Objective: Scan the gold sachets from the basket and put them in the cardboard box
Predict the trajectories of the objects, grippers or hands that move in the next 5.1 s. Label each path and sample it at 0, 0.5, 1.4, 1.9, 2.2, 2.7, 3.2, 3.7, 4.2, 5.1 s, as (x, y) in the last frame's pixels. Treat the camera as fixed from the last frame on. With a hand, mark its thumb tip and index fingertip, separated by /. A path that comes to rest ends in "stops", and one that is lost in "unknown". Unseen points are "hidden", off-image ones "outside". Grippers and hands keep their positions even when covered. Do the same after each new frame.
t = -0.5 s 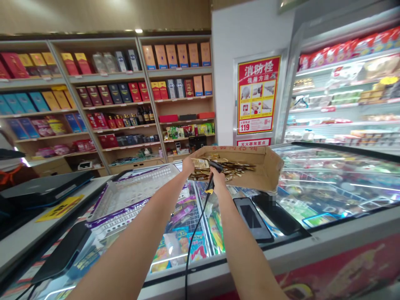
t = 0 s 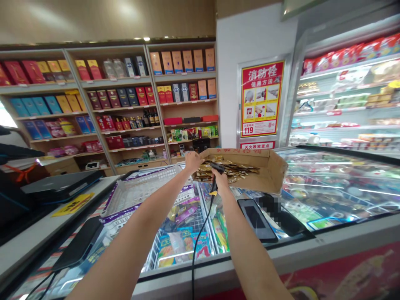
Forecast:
white plastic basket with purple rim: (143, 191) (143, 191) (152, 191) (146, 179) (154, 155) (208, 150) (225, 151) (223, 155) (226, 154) (226, 157)
black barcode scanner: (216, 175) (206, 179) (197, 200) (203, 206) stops
left hand: (203, 160)/(200, 159) (165, 125)/(154, 129) (144, 211)/(144, 206) (139, 197)/(138, 194) (147, 177)/(143, 172) (192, 167)/(186, 163) (207, 171)/(202, 165) (205, 174)/(201, 168) (206, 175)/(202, 168) (206, 176)/(203, 171)
right hand: (212, 169)/(213, 173) (201, 186)/(204, 187) (191, 211)/(204, 199) (188, 191)/(191, 175) (192, 179)/(194, 157) (260, 229)/(264, 217) (251, 232)/(257, 220) (247, 237)/(249, 221) (253, 227)/(255, 215) (246, 218)/(250, 208)

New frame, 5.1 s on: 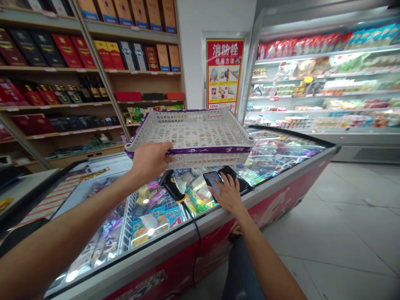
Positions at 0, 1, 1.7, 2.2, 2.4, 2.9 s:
white plastic basket with purple rim: (191, 137) (210, 135) (210, 135) (210, 136) (210, 136) (218, 131)
left hand: (172, 157)/(169, 152) (191, 154)/(188, 149) (191, 151)/(188, 147) (192, 152)/(189, 147) (192, 151)/(189, 148) (200, 148)/(198, 143)
right hand: (210, 188)/(213, 181) (224, 164)/(227, 146) (232, 182)/(224, 178) (230, 182)/(223, 179) (229, 182)/(222, 179) (231, 156)/(237, 144)

